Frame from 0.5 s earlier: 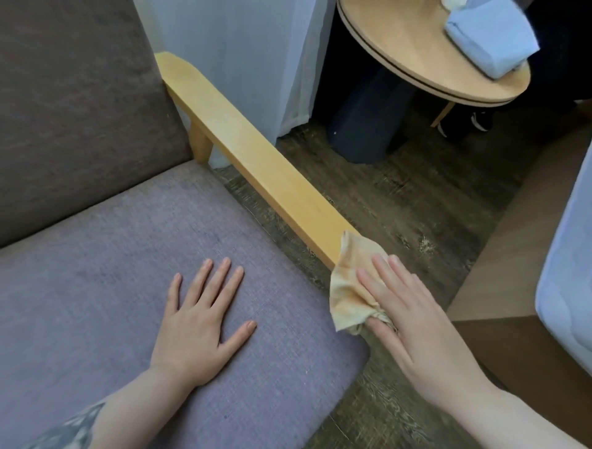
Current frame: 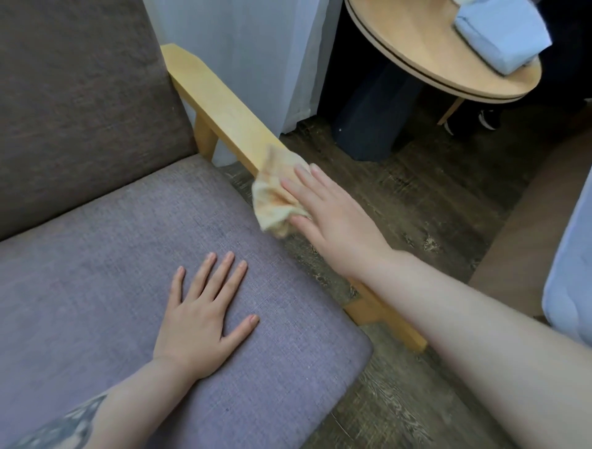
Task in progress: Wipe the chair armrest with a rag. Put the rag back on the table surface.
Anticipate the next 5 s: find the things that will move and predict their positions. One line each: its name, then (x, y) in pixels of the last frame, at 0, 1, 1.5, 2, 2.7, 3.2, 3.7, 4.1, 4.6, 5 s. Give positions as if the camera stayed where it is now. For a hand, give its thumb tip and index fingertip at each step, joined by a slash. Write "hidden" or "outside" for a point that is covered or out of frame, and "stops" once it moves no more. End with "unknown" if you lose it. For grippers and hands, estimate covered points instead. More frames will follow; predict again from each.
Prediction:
pale yellow rag: (278, 190) (290, 208) (223, 132) (300, 212) (317, 233) (309, 224) (198, 102) (298, 210) hidden hidden
left hand: (254, 316)/(243, 266) (255, 316)/(243, 265) (256, 317)/(243, 265) (255, 315)/(243, 265) (255, 317)/(243, 266) (256, 316)/(243, 264) (255, 316)/(242, 265) (235, 330)/(225, 276) unknown
right hand: (290, 212)/(282, 174) (305, 241)/(290, 200) (233, 144)/(227, 113) (310, 230)/(306, 189) (327, 260)/(319, 215) (320, 260)/(311, 218) (206, 119)/(200, 91) (315, 243)/(305, 203) unknown

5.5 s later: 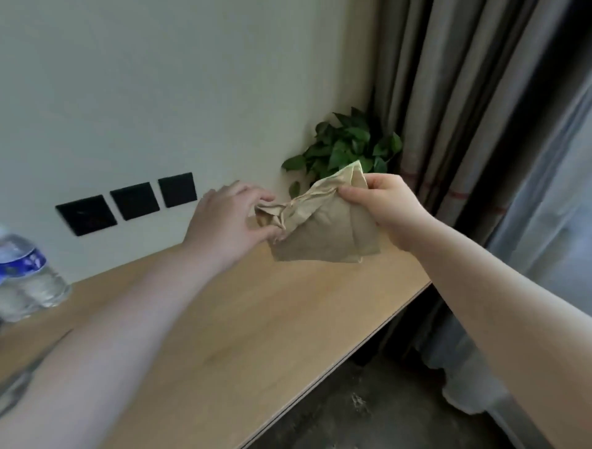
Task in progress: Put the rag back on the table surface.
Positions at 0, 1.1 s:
pale yellow rag: (322, 219) (305, 192)
left hand: (284, 229)/(276, 199) (193, 173)/(178, 152)
right hand: (338, 189)/(338, 198) (245, 192)/(232, 161)

